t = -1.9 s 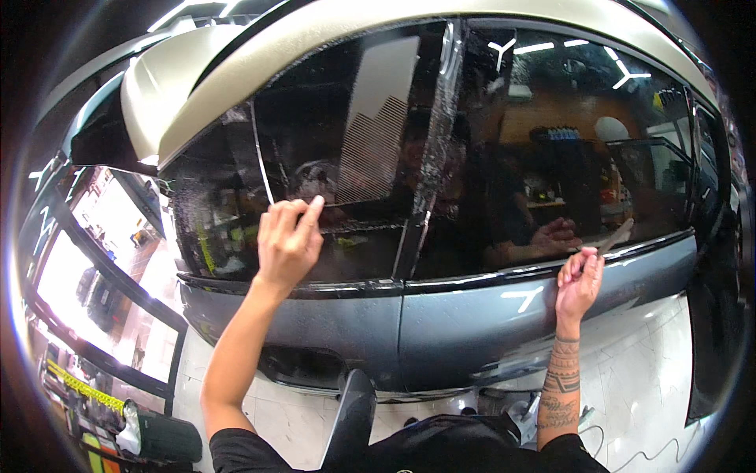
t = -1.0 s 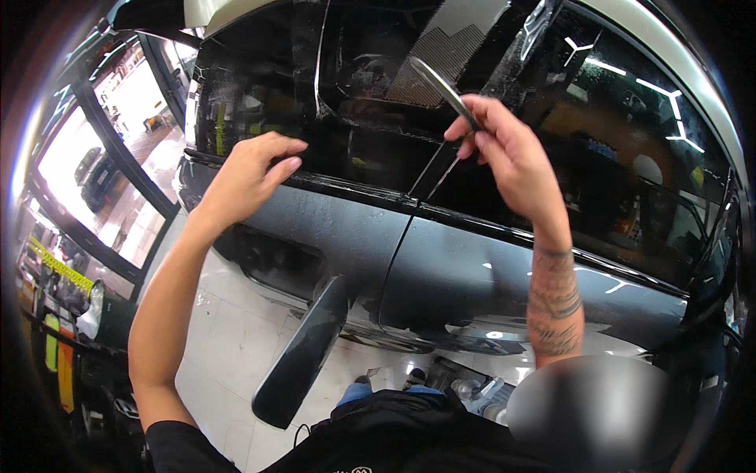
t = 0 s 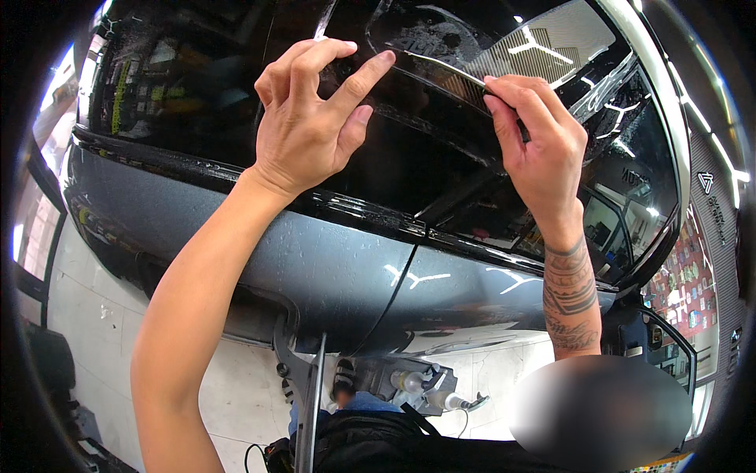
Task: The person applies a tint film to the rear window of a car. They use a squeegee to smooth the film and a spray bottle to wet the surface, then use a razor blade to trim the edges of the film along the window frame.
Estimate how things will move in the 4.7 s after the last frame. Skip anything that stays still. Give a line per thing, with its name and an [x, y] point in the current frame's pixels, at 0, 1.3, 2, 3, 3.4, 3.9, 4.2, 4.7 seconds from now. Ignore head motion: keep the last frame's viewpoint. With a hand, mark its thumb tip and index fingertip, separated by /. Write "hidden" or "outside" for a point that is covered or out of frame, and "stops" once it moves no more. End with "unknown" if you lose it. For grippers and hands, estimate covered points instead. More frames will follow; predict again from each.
slim metal utility knife: [463, 76] [467, 83] [490, 100] [512, 111] [523, 96] [531, 79] [530, 76] [476, 18]
right hand: [489, 96]/[491, 85] [495, 106]/[497, 111] [514, 122]/[520, 116] [528, 131]/[533, 130] [543, 109]/[548, 104] [550, 90]/[552, 78] [551, 84]/[550, 71] [499, 24]/[496, 14]

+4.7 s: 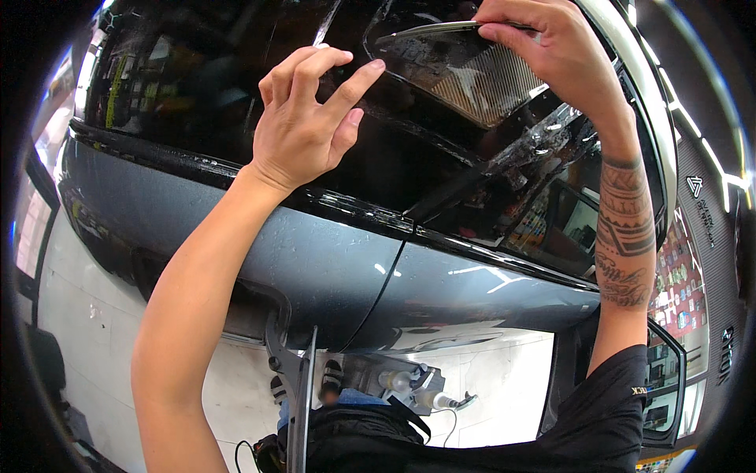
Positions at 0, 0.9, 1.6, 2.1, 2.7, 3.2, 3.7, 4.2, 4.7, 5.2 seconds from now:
slim metal utility knife: [463, 26] [462, 28] [463, 27] [461, 19] [476, 27] [482, 29] [486, 44] [480, 69] [486, 76] [502, 88]
right hand: [485, 32]/[483, 22] [484, 32]/[480, 23] [484, 33]/[479, 23] [483, 24]/[487, 20] [498, 32]/[504, 38] [510, 36]/[515, 44] [509, 54]/[512, 51] [498, 85]/[508, 79] [506, 93]/[513, 87] [520, 105]/[528, 99]

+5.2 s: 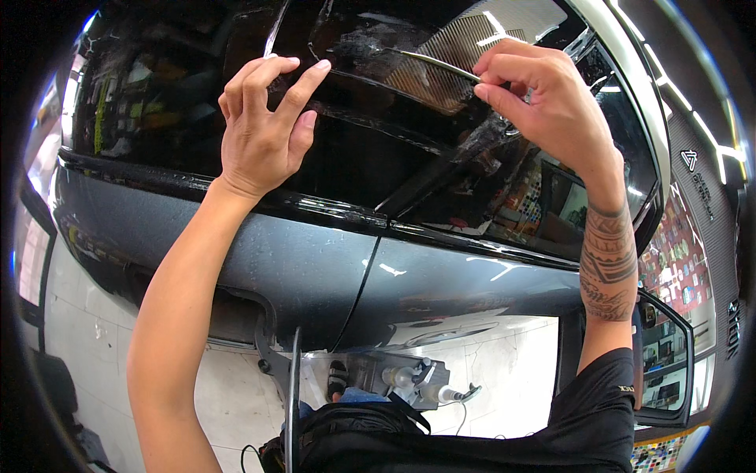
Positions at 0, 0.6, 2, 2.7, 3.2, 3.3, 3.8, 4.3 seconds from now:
slim metal utility knife: [458, 72] [468, 82] [406, 124] [374, 126] [364, 130] [361, 131] [354, 132] [368, 143]
right hand: [479, 87]/[488, 81] [488, 94]/[495, 94] [395, 144]/[407, 160] [348, 136]/[357, 165] [342, 141]/[349, 169] [340, 140]/[345, 169] [332, 143]/[326, 159] [345, 159]/[344, 175]

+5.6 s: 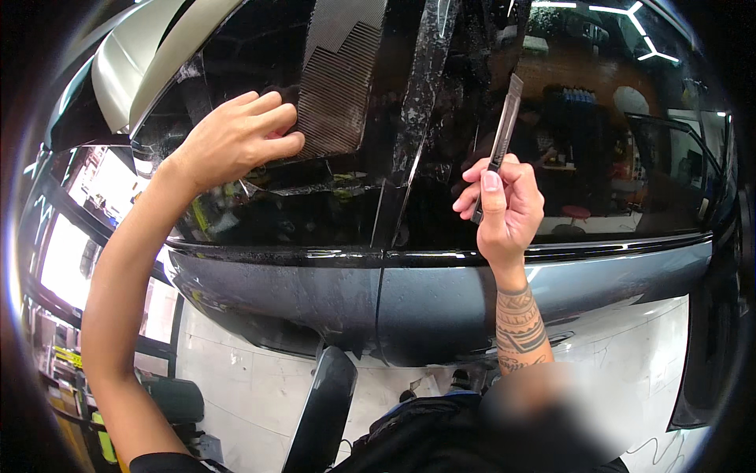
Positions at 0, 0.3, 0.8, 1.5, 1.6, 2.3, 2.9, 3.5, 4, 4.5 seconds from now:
slim metal utility knife: [500, 142] [509, 141] [513, 145] [510, 146] [513, 144] [509, 145] [496, 134] [499, 153] [498, 159] [508, 157]
left hand: [275, 144]/[289, 137] [269, 144]/[285, 136] [278, 144]/[292, 138] [284, 149]/[275, 135] [286, 147]/[278, 133] [284, 139]/[280, 129] [280, 146]/[275, 134] [255, 170]/[252, 160] [254, 162]/[250, 152] [259, 162]/[253, 164]

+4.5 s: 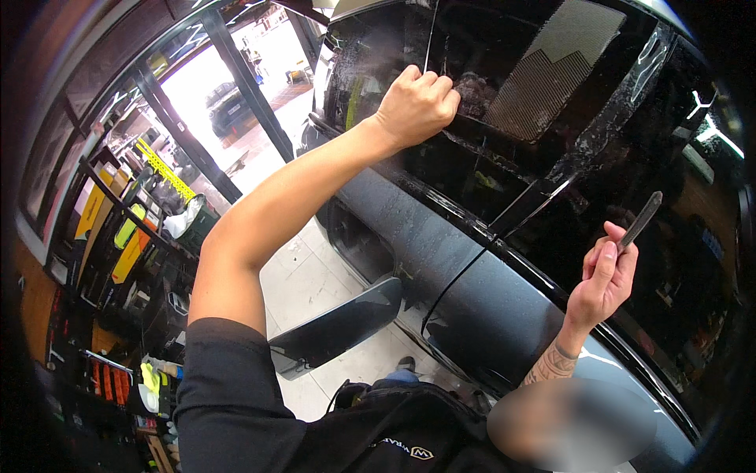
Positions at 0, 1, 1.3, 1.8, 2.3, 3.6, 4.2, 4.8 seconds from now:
slim metal utility knife: [633, 231] [622, 227] [627, 222] [460, 149] [454, 151] [464, 167] stops
left hand: [444, 103]/[439, 100] [442, 104]/[449, 93] [445, 107]/[449, 99] [451, 99]/[453, 94] [449, 104]/[449, 99] [464, 105]/[478, 95] [469, 108]/[476, 99] [475, 99]/[480, 93]
right hand: [611, 243]/[606, 223] [600, 241]/[598, 226] [601, 235]/[597, 218] [483, 148]/[482, 115] [475, 137]/[474, 111] [489, 146]/[489, 114] stops

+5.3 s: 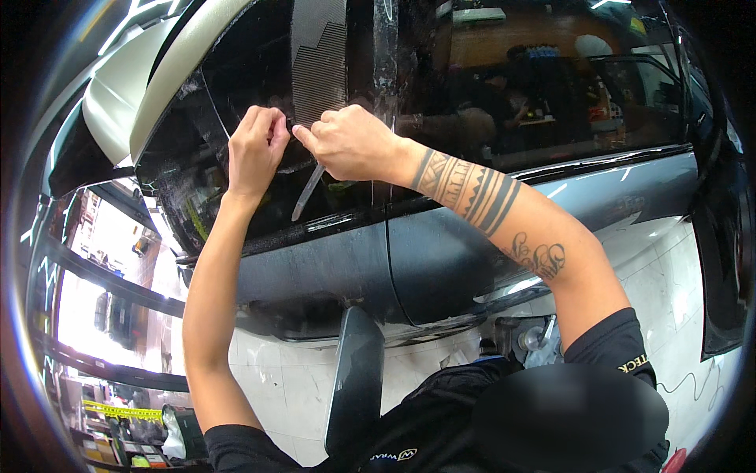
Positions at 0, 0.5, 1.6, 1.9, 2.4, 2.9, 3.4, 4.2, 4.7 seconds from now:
slim metal utility knife: [313, 181] [320, 184] [329, 148] [328, 149] [291, 159] [286, 171] [280, 158] [327, 141] [290, 138]
left hand: [283, 122]/[280, 115] [283, 123]/[281, 119] [288, 122]/[283, 131] [269, 148]/[251, 139] [269, 154]/[257, 143] [270, 150]/[259, 140] [269, 149]/[262, 136] [285, 146]/[270, 131] [291, 127]/[286, 120]
right hand: [321, 148]/[303, 126] [327, 151]/[307, 127] [319, 111]/[296, 108] [321, 116]/[299, 109] [287, 130]/[284, 128] [279, 141]/[281, 135] [278, 133]/[280, 124] [309, 117]/[301, 111] [300, 117]/[306, 113]

